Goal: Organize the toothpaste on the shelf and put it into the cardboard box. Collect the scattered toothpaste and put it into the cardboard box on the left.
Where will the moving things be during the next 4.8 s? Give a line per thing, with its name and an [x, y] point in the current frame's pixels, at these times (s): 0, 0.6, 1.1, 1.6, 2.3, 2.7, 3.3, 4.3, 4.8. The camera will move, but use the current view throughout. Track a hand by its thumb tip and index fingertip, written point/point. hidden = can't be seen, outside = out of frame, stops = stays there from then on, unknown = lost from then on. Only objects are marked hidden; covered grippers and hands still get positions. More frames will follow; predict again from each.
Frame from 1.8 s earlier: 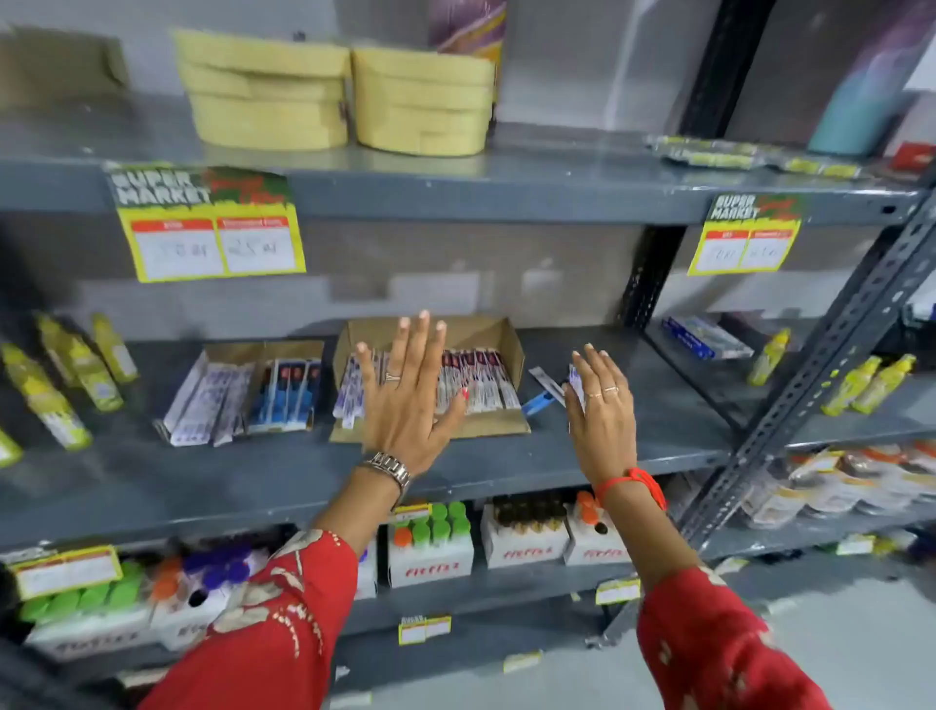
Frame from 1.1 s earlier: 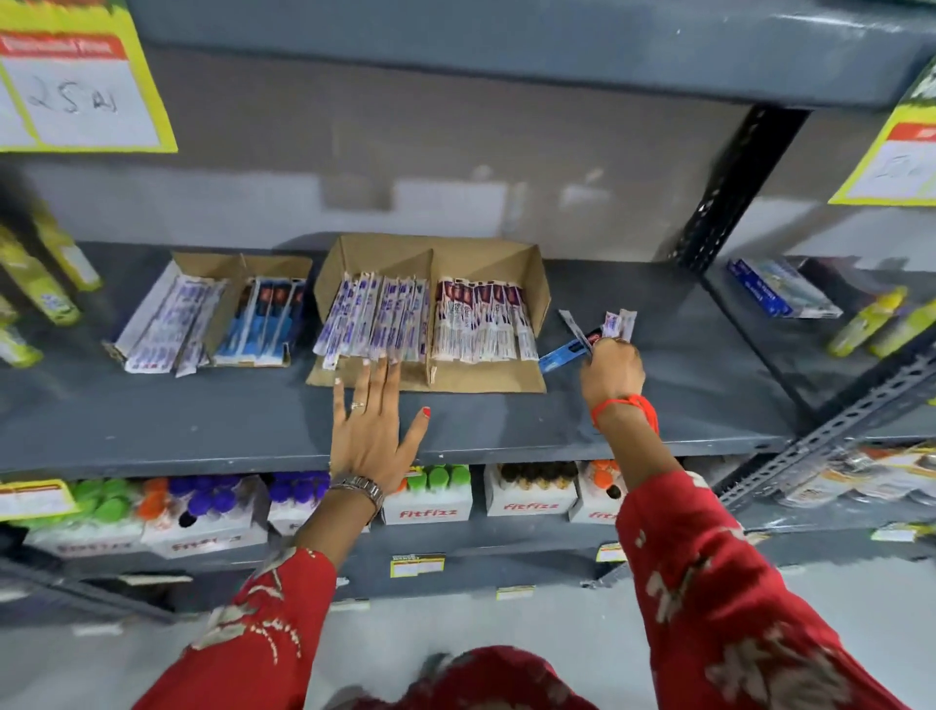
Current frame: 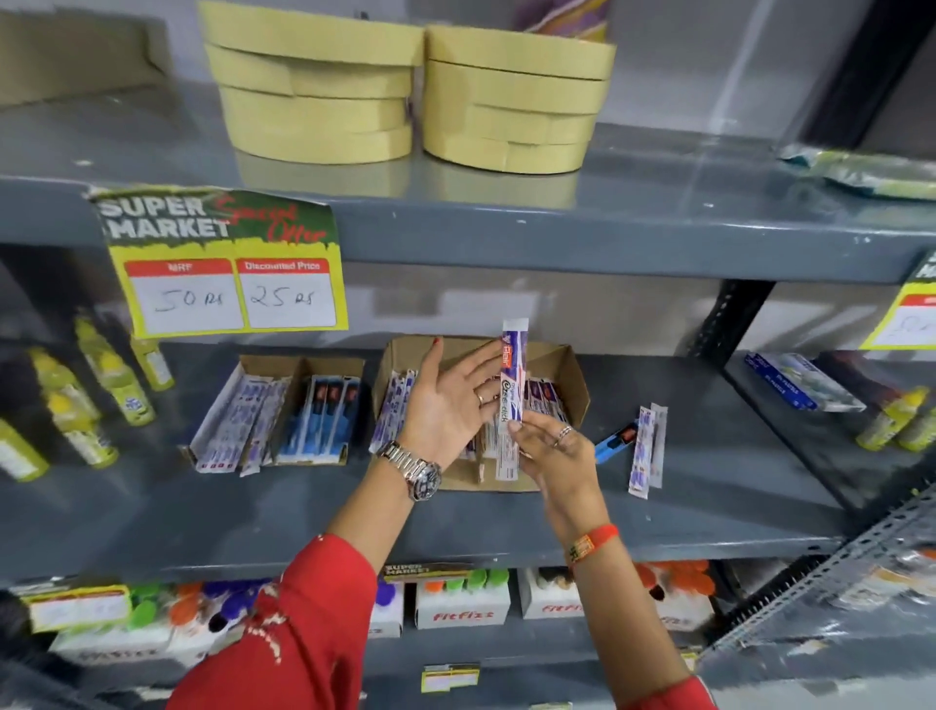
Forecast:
white toothpaste packet with red and blue label: [510, 400] [551, 422] hidden hidden hidden hidden hidden hidden hidden
blue toothpaste packet: [614, 444] [614, 444] [592, 455] [619, 446] [575, 439] [478, 412] [367, 446] [341, 420] [343, 417]
left hand: [450, 340]/[508, 347] [512, 531]/[497, 467] [514, 538]/[496, 474] [518, 540]/[496, 474] [500, 473]/[488, 432] [392, 355]/[472, 362] [307, 492]/[281, 444] [270, 535]/[258, 484] [437, 533]/[417, 483]
right hand: [507, 427]/[513, 419] [563, 422]/[562, 422] [604, 431]/[602, 445] [616, 442]/[632, 440] [576, 450]/[578, 437] [480, 433]/[483, 419] [363, 457]/[371, 448] [339, 389]/[330, 393] [620, 437]/[616, 434]

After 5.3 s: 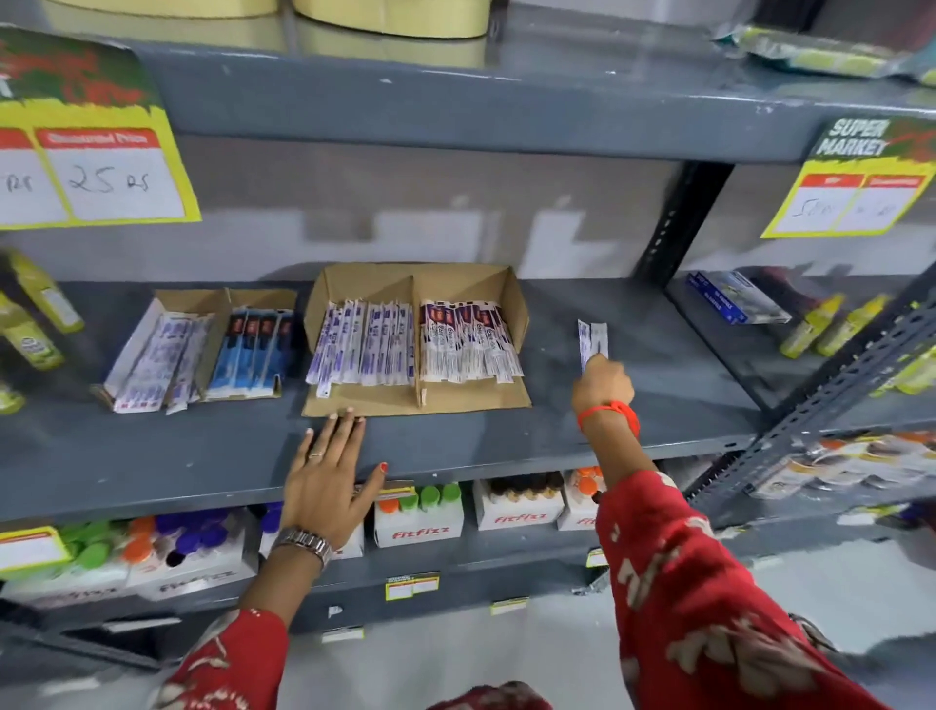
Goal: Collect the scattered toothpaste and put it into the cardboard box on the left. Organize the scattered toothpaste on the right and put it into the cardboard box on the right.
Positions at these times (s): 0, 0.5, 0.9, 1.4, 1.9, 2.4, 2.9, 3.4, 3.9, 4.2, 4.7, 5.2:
white toothpaste packet with purple print: [586, 345] [538, 331] [471, 297] [368, 336] [295, 336] [151, 346] [156, 348] hidden hidden hidden hidden hidden
white toothpaste packet with red and blue label: [601, 343] [601, 343] [601, 343] [601, 343] [601, 343] [601, 343] [601, 343] [601, 343] [590, 354] [588, 351] [491, 343] [412, 289]
left hand: [385, 457]/[354, 419] [380, 430]/[359, 390] [377, 380]/[367, 346] [382, 337]/[386, 308] [292, 337]/[287, 300] [136, 468]/[120, 435] [137, 471]/[125, 439] [288, 466]/[276, 419] [392, 460]/[378, 428] [394, 460]/[380, 428] [429, 383]/[415, 337] [367, 274]/[413, 265]
right hand: [591, 384]/[594, 375] [544, 363]/[539, 360] [480, 345]/[472, 337] [382, 403]/[385, 379] [308, 392]/[316, 364] [153, 374]/[140, 375] [185, 364]/[177, 366] [450, 368]/[445, 367] [586, 376]/[604, 386] [597, 377]/[603, 379] [502, 384]/[493, 383] [417, 334]/[412, 332]

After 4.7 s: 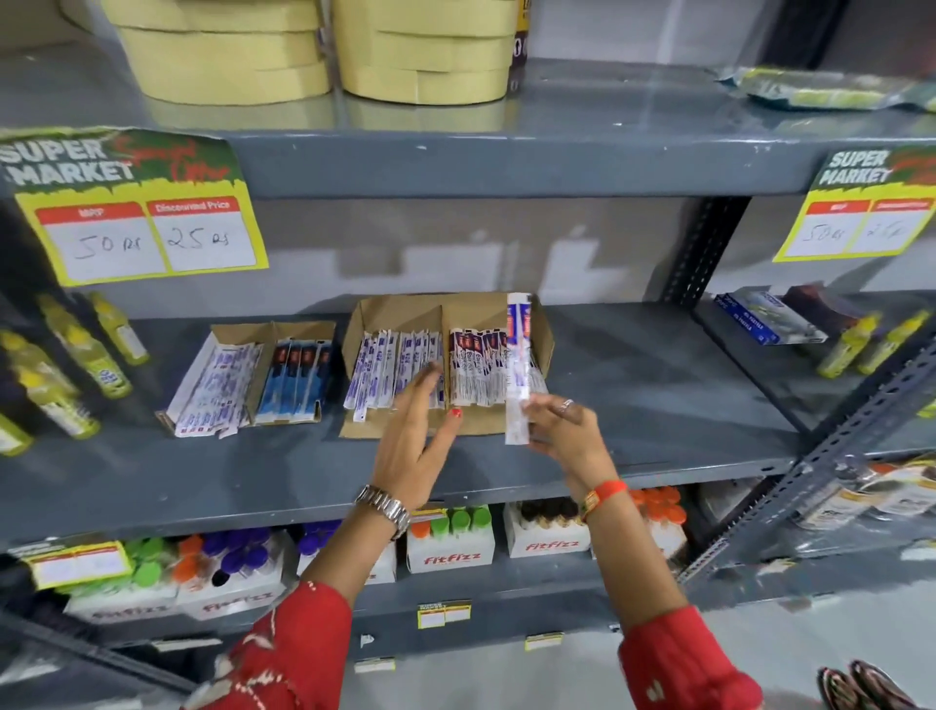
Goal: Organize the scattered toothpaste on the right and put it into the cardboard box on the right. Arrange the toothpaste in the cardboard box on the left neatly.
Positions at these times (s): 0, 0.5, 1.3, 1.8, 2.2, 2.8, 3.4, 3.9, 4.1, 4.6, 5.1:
white toothpaste packet with red and blue label: [518, 369] [445, 320] [501, 364] [505, 368] hidden hidden hidden hidden hidden hidden hidden
left hand: [460, 407]/[446, 364] [403, 308]/[444, 298] [438, 460]/[426, 414] [438, 463]/[424, 415] [437, 463]/[424, 416] [439, 462]/[425, 417] [440, 461]/[425, 413] [423, 462]/[409, 411] [366, 482]/[353, 431] [361, 493]/[354, 440] [363, 493]/[354, 439]
right hand: [530, 408]/[521, 407] [448, 362]/[444, 359] [496, 376]/[491, 373] [502, 398]/[494, 401] [486, 388]/[494, 366] [474, 374]/[498, 353] [458, 372]/[474, 353] [455, 350]/[470, 331] [401, 359]/[411, 347] [364, 417]/[360, 387] [354, 407]/[362, 379]

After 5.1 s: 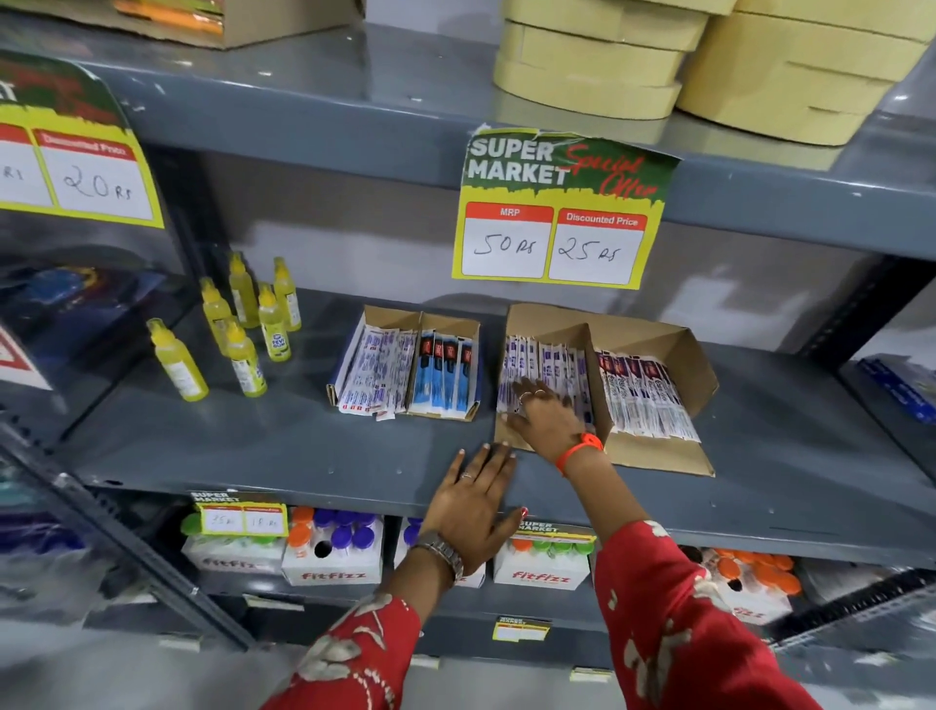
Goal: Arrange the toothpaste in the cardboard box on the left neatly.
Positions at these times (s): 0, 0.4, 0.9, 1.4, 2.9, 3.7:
left hand: [524, 505]/[510, 447] [523, 504]/[510, 449] [369, 450]/[338, 404] [361, 443]/[324, 392] stops
right hand: [509, 413]/[513, 385] [502, 406]/[513, 390] [430, 384]/[445, 345] [383, 423]/[370, 379] [427, 402]/[414, 390] [437, 401]/[431, 369]

